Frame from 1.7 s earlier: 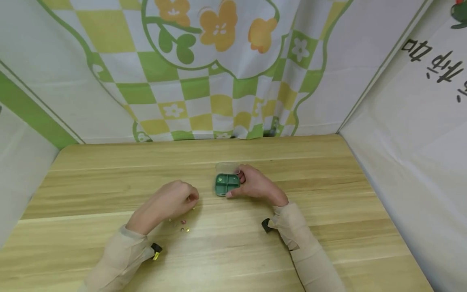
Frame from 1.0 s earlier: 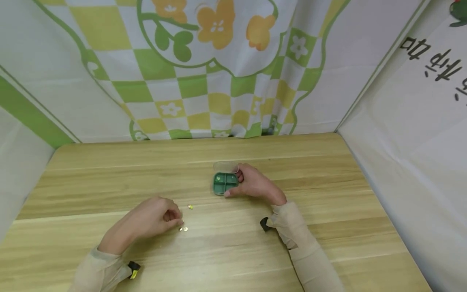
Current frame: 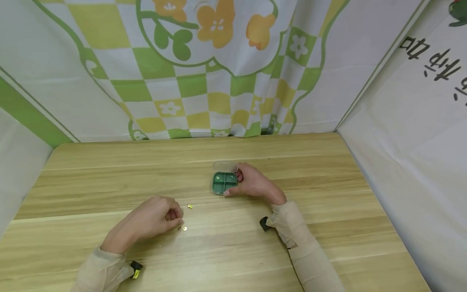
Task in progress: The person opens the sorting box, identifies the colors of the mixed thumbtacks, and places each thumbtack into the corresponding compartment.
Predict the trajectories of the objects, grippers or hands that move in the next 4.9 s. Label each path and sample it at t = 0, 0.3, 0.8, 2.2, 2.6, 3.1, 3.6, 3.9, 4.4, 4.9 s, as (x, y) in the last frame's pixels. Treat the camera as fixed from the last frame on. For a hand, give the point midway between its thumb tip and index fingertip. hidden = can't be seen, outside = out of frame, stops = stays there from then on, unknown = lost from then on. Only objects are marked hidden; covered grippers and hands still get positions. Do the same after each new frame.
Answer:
small silver thumbtack: (182, 220) (182, 218) (190, 207) hidden hidden hidden hidden hidden hidden hidden
left hand: (177, 219) (177, 216) (185, 206) (218, 179) (221, 179) (222, 180) (212, 183) (203, 186) (177, 198) (166, 219)

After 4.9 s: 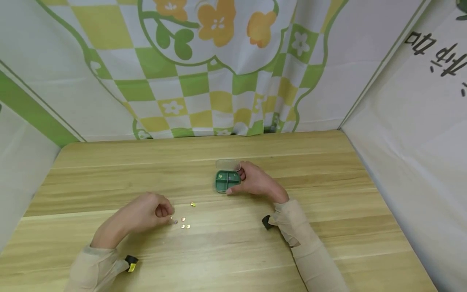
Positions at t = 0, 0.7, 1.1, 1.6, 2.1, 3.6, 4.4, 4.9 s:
small silver thumbtack: (171, 217) (174, 214) (180, 204) (195, 196) (213, 182) hidden hidden hidden
left hand: (170, 217) (169, 211) (173, 202) (187, 194) (207, 183) (226, 175) stops

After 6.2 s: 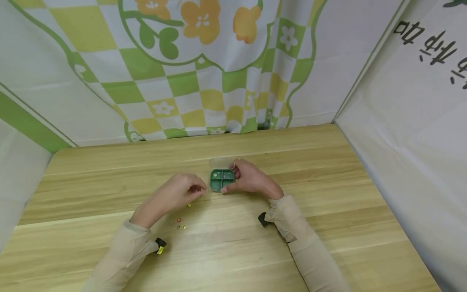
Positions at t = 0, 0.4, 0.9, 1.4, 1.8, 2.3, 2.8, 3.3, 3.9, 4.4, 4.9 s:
small silver thumbtack: hidden hidden (172, 223) (173, 224) (173, 223) (174, 223) (178, 221) (183, 211) (201, 194) (213, 185) (220, 177)
left hand: (200, 192) (182, 208) (168, 224) (169, 222) (168, 222) (168, 222) (173, 220) (178, 211) (196, 195) (207, 186) (213, 177)

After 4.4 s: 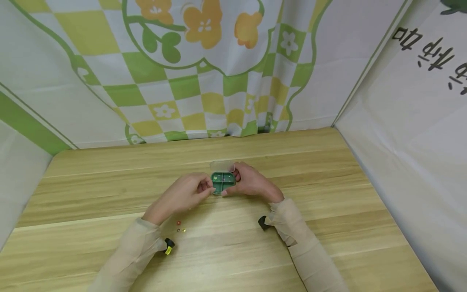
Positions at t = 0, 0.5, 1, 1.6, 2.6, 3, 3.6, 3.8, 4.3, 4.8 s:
small silver thumbtack: (213, 188) (220, 180) (224, 177) hidden hidden hidden hidden hidden hidden hidden
left hand: (207, 189) (213, 180) (218, 177) (221, 175) (220, 174) (214, 178) (197, 191) (188, 201) (173, 227) (175, 230)

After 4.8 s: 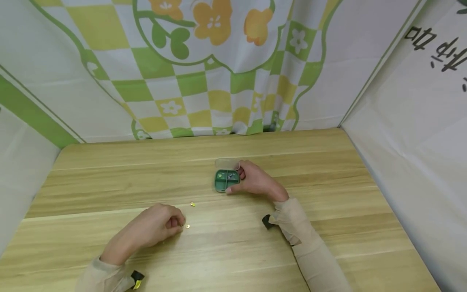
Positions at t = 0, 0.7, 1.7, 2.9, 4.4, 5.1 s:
small silver thumbtack: (182, 227) (183, 223) (188, 211) (212, 184) hidden hidden
left hand: (178, 226) (177, 222) (181, 212) (206, 185) (227, 174) (228, 171)

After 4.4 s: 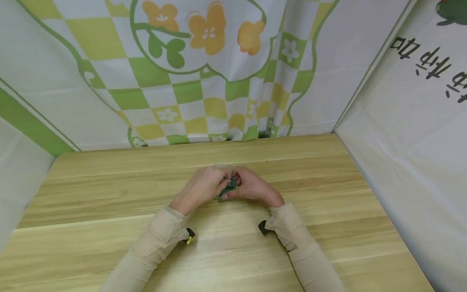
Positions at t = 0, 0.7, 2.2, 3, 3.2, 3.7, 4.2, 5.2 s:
small gold thumbtack: (188, 211) (188, 211) (188, 211) (188, 211) (188, 212) (189, 208) (190, 205) (207, 192)
left hand: (223, 180) (224, 177) (187, 206) (183, 210) (183, 210) unknown

